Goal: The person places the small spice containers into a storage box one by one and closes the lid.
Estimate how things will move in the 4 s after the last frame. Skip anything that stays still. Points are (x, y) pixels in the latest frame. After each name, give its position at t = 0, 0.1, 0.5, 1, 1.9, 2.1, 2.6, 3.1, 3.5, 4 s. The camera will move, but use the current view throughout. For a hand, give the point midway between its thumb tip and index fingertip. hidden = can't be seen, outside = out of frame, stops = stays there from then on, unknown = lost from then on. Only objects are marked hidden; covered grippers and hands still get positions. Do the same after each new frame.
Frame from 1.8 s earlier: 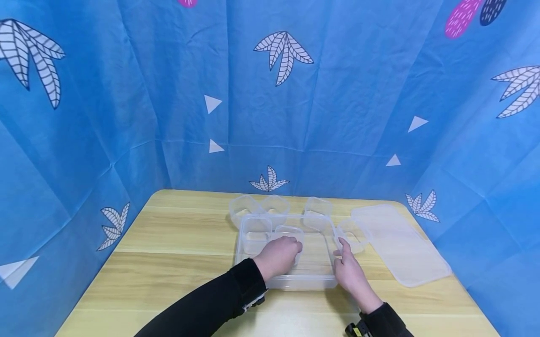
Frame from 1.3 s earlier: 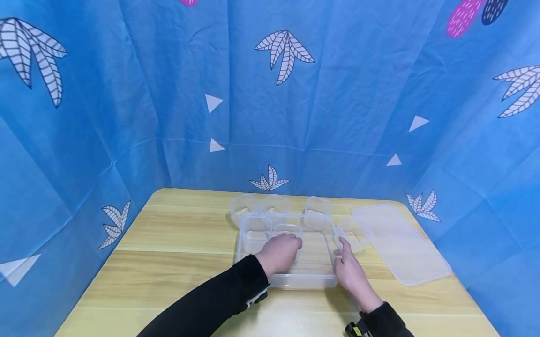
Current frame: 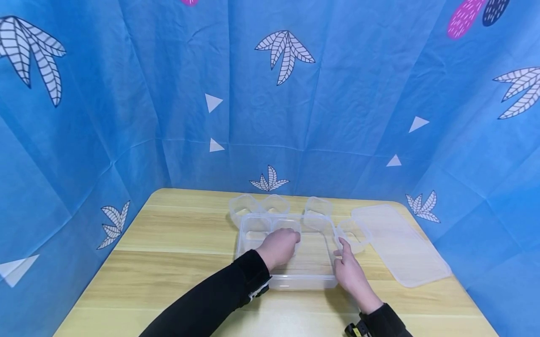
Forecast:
left hand: (289, 244) (289, 244) (288, 243) (288, 244) (277, 228) (266, 221) (246, 214) (239, 210) stops

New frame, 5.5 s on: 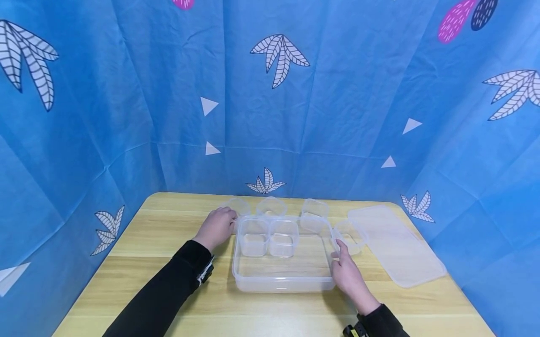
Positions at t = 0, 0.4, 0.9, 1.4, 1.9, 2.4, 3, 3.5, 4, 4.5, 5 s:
small clear plastic spice container: (236, 213) (233, 214) (232, 212) (231, 203) (243, 202) (248, 211) (251, 226) (253, 237) (255, 245) (255, 249) (256, 252)
left hand: (228, 222) (225, 221) (224, 217) (225, 208) (238, 211) (242, 222) (242, 239) (242, 250) (244, 257) (243, 262) (243, 266)

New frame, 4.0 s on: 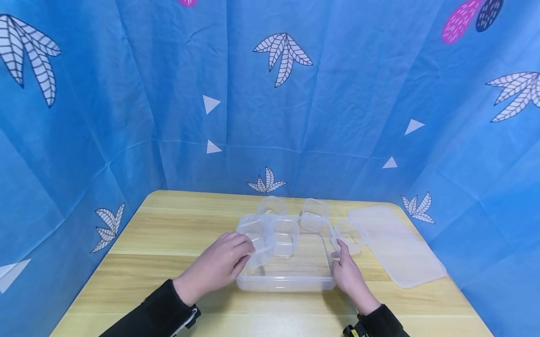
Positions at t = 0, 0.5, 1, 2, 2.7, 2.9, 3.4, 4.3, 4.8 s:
small clear plastic spice container: (256, 244) (257, 248) (258, 252) (256, 256) (254, 260) stops
left hand: (245, 256) (244, 262) (244, 265) (242, 270) (240, 274) (239, 276) (240, 275) (241, 263) (235, 243)

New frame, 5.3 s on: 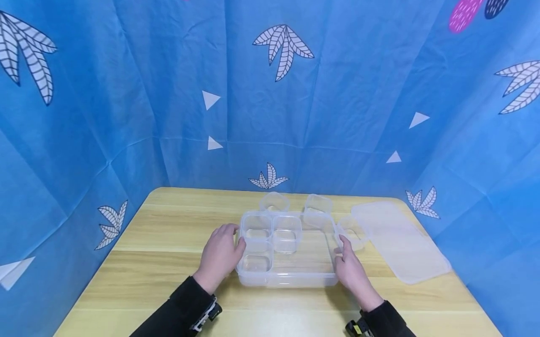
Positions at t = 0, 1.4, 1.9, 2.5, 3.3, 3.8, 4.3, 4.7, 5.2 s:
right hand: (335, 246) (335, 246) (335, 245) (339, 237) (332, 213) (319, 198) (315, 199) (304, 196) (291, 198)

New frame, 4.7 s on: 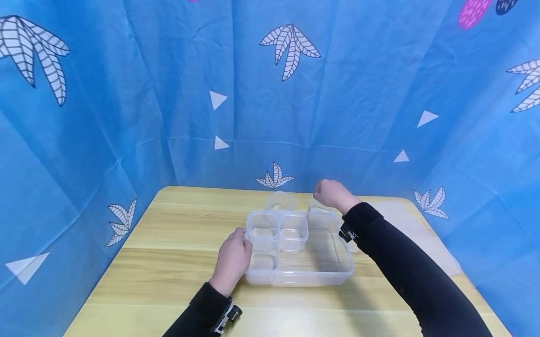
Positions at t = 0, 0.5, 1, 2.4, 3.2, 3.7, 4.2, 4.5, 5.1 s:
small clear plastic spice container: (281, 204) (281, 204) (281, 204) (280, 205) (283, 205) (286, 205) (290, 205) stops
right hand: (311, 196) (297, 197) (288, 202) (282, 211) (282, 212) (282, 212) (285, 208) (286, 207) (283, 199)

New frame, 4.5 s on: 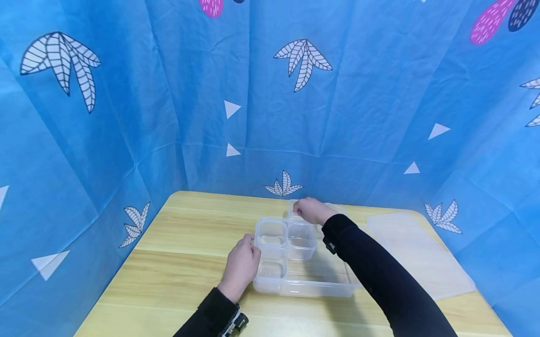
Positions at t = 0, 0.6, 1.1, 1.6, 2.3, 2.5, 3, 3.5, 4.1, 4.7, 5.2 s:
small clear plastic spice container: (300, 213) (302, 209) (307, 204) (313, 201) (326, 208) (330, 211) (334, 216) (335, 224) (335, 233) (333, 239) (333, 244)
right hand: (294, 214) (292, 206) (302, 200) (310, 200) (319, 209) (322, 212) (327, 218) (329, 227) (329, 236) (329, 245) (326, 249)

